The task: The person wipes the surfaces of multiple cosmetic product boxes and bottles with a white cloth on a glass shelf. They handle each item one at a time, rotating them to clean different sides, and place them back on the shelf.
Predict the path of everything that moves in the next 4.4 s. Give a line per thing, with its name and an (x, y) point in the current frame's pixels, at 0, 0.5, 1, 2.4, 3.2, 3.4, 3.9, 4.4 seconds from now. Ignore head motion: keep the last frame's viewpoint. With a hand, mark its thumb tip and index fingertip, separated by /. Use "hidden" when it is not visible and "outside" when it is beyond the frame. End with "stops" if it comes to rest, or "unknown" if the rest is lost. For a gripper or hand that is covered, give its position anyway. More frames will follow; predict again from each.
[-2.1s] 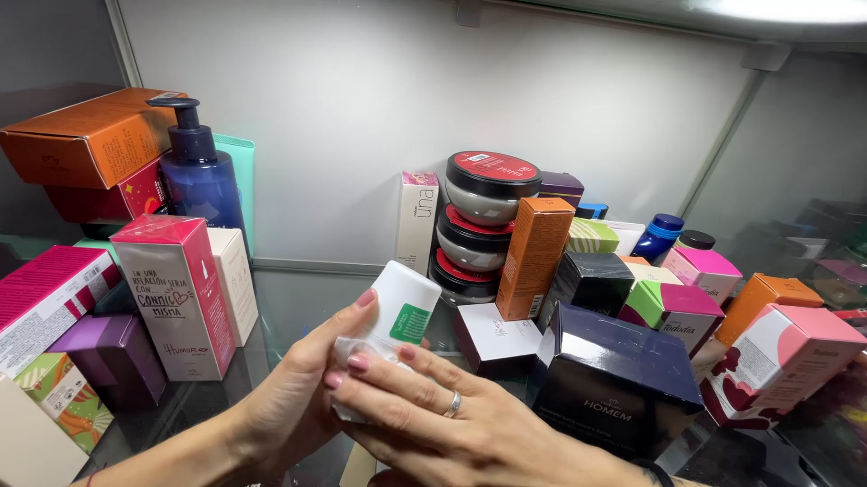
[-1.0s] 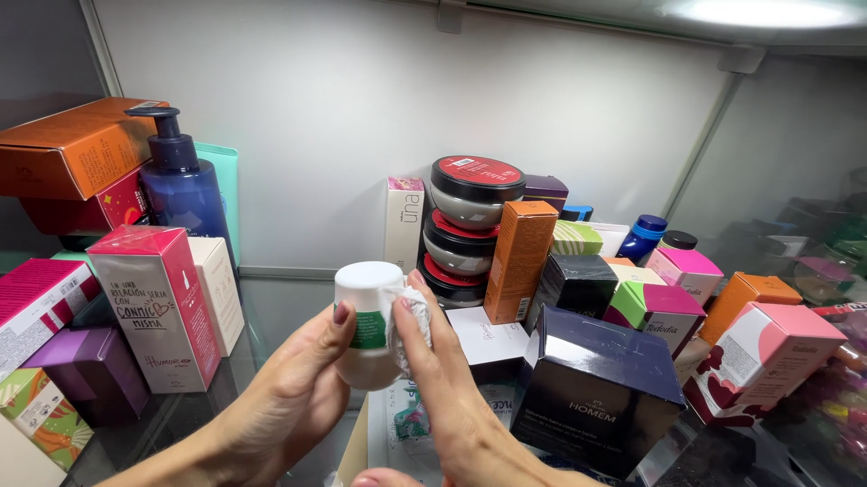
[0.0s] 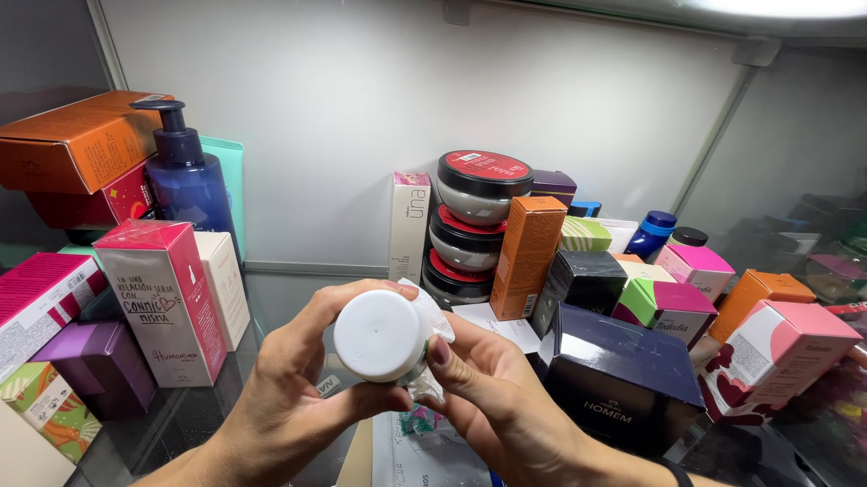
white roll-on bottle with green label: (381, 338) (367, 287) (394, 269) (398, 273) (406, 270) stops
white cloth: (431, 331) (374, 438) (370, 455) (368, 452) (369, 441) (375, 444) (451, 298) (418, 316)
pink and white Humor box: (163, 303) (163, 303) (163, 303) (163, 303) (190, 313) (179, 319) (401, 314) (387, 311)
left hand: (410, 403)/(397, 296) (401, 317)/(370, 262) (422, 276)/(389, 261) (426, 284)/(384, 256) (168, 284)/(184, 228) (196, 336)/(208, 253) (432, 350)/(427, 223) (424, 333)/(383, 207)
right hand: (433, 345)/(387, 311) (369, 426)/(367, 433) (368, 445)/(355, 447) (370, 452)/(362, 452) (371, 436)/(360, 445) (379, 417)/(362, 437) (468, 345)/(471, 284) (456, 357)/(412, 331)

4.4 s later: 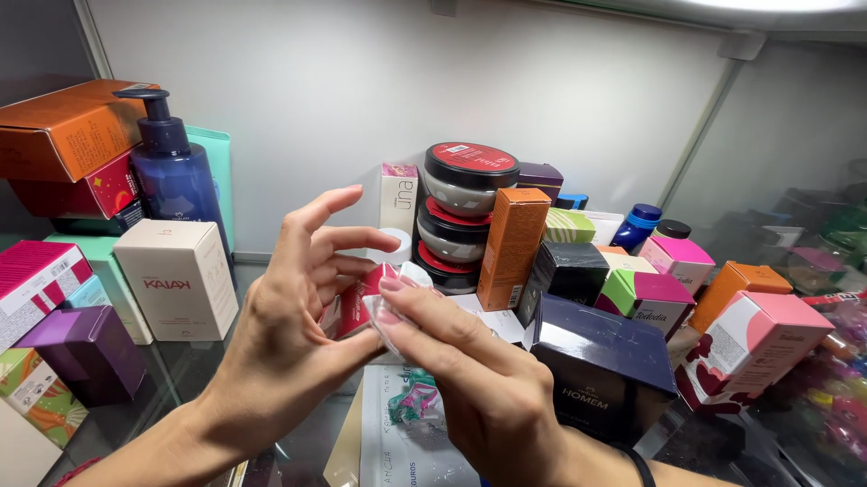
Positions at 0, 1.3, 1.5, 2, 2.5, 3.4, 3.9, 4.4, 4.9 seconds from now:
white cloth: (393, 308) (310, 386) (305, 417) (367, 296) (290, 421) (282, 449) (418, 405) (287, 429) (372, 300)
pink and white Humor box: (363, 303) (350, 279) (362, 301) (350, 350) (331, 293) (348, 304) (331, 313) (363, 309) (337, 379)
left hand: (402, 326)/(361, 199) (317, 236)/(376, 256) (331, 244)/(401, 287) (350, 256)/(419, 278) (281, 219)/(368, 279) (315, 239)/(395, 257) (344, 242)/(378, 274) (341, 247)/(425, 284) (345, 277)/(408, 320)
right hand: (431, 350)/(386, 324) (373, 418)/(317, 385) (366, 430)/(314, 418) (382, 371)/(373, 296) (368, 450)/(307, 429) (356, 471)/(302, 440) (395, 427)/(338, 423) (368, 448)/(309, 408) (434, 355)/(377, 309)

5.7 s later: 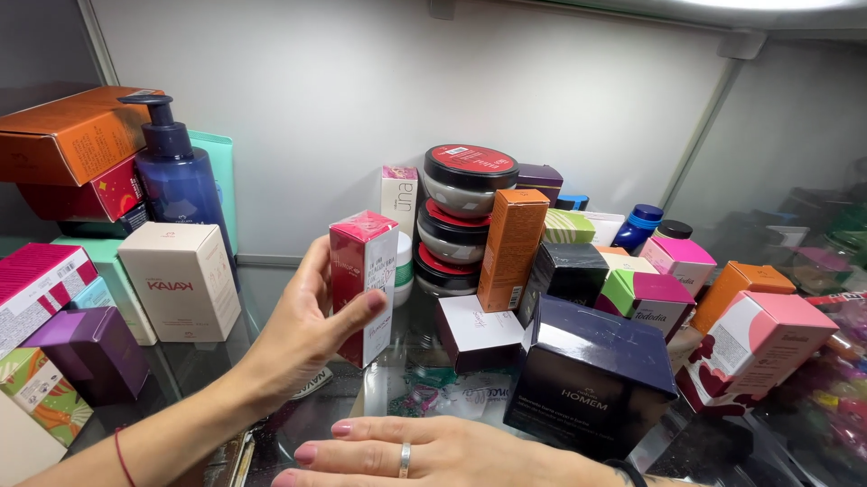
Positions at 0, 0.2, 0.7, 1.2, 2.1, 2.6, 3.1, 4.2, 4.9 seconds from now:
white cloth: hidden hidden hidden hidden (352, 399) (372, 317) (335, 337) (298, 412) (362, 318)
pink and white Humor box: (363, 288) (371, 285) (422, 272) (427, 268) (414, 258) stops
cream Kaiak box: (180, 281) (180, 281) (180, 281) (180, 281) (228, 301) (343, 335) (360, 351) (350, 327) (351, 365)
left hand: (377, 288)/(377, 250) (389, 299)/(360, 278) (406, 313)/(375, 287) (421, 307)/(390, 311) (232, 322)/(225, 258) (368, 326)/(361, 306) (348, 263)/(371, 280) (306, 241)/(400, 308) (344, 264)/(444, 295)
right hand: outside/(307, 483) outside/(311, 476) outside/(315, 476) outside/(321, 473) (387, 432)/(358, 416) (420, 359)/(379, 321) (348, 444)/(344, 344) (363, 445)/(309, 423) (361, 450)/(369, 319)

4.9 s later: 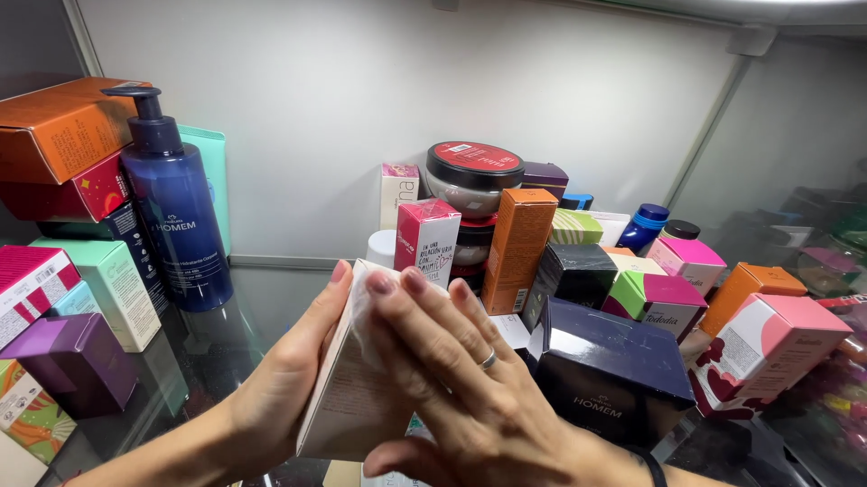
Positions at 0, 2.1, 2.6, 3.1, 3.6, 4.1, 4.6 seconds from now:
white cloth: (366, 322) hidden hidden outside outside outside (339, 426)
cream Kaiak box: (355, 372) (400, 345) (419, 323) (429, 321) stops
left hand: (345, 264)/(448, 296) (436, 379)/(376, 268) (415, 368)/(377, 262) (419, 318)/(369, 249) (139, 189)/(77, 78) (7, 214)/(13, 149) (133, 131)/outside

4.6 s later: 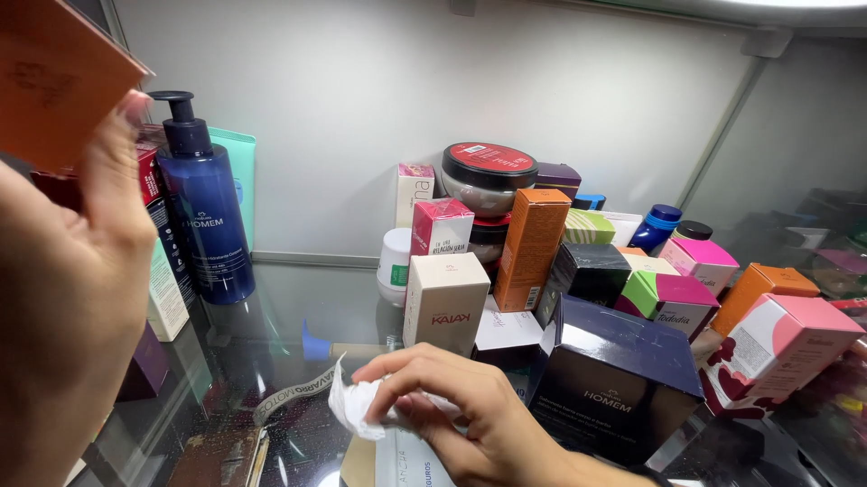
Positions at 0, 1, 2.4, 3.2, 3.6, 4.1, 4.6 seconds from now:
white cloth: (363, 406) (294, 419) (326, 366) (297, 430) (298, 417) (418, 264) (393, 286)
wide orange Natura box: hidden (370, 318) (358, 345) (358, 303) (345, 295) (374, 365) (379, 392)
left hand: (182, 126)/(33, 73) (349, 243)/(406, 259) (337, 237)/(434, 287) (273, 222)/(398, 258) (286, 209)/(381, 256) (377, 291)/(397, 329) (398, 331)/(426, 317)
right hand: (402, 397)/(379, 413) (372, 463)/(319, 429) (384, 455)/(354, 392) (380, 459)/(336, 421) (380, 461)/(336, 445) (423, 423)/(445, 295) (413, 401)/(420, 304)

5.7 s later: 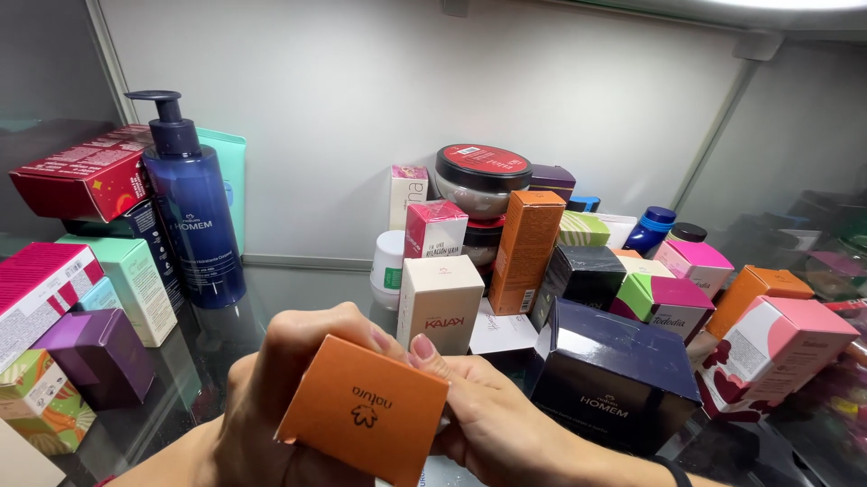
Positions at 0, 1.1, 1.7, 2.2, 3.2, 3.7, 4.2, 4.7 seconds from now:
white cloth: hidden (363, 484) outside (346, 454) (352, 401) (361, 363) (415, 406) (401, 465)
wide orange Natura box: (363, 410) (307, 265) (351, 232) (359, 224) (348, 222) stops
left hand: (378, 450)/(357, 333) (327, 243)/(285, 207) (311, 253)/(330, 197) (316, 255)/(337, 168) (365, 417)/(360, 384) (314, 410)/(308, 384) (374, 448)/(358, 460) (372, 464)/(372, 486)
right hand: (417, 339)/(405, 411) (357, 423)/(346, 468) (357, 433)/(344, 474) (355, 441)/(344, 444) (394, 380)/(405, 377) (451, 320)/(460, 325) (456, 335)/(456, 325) (415, 389)/(354, 370)

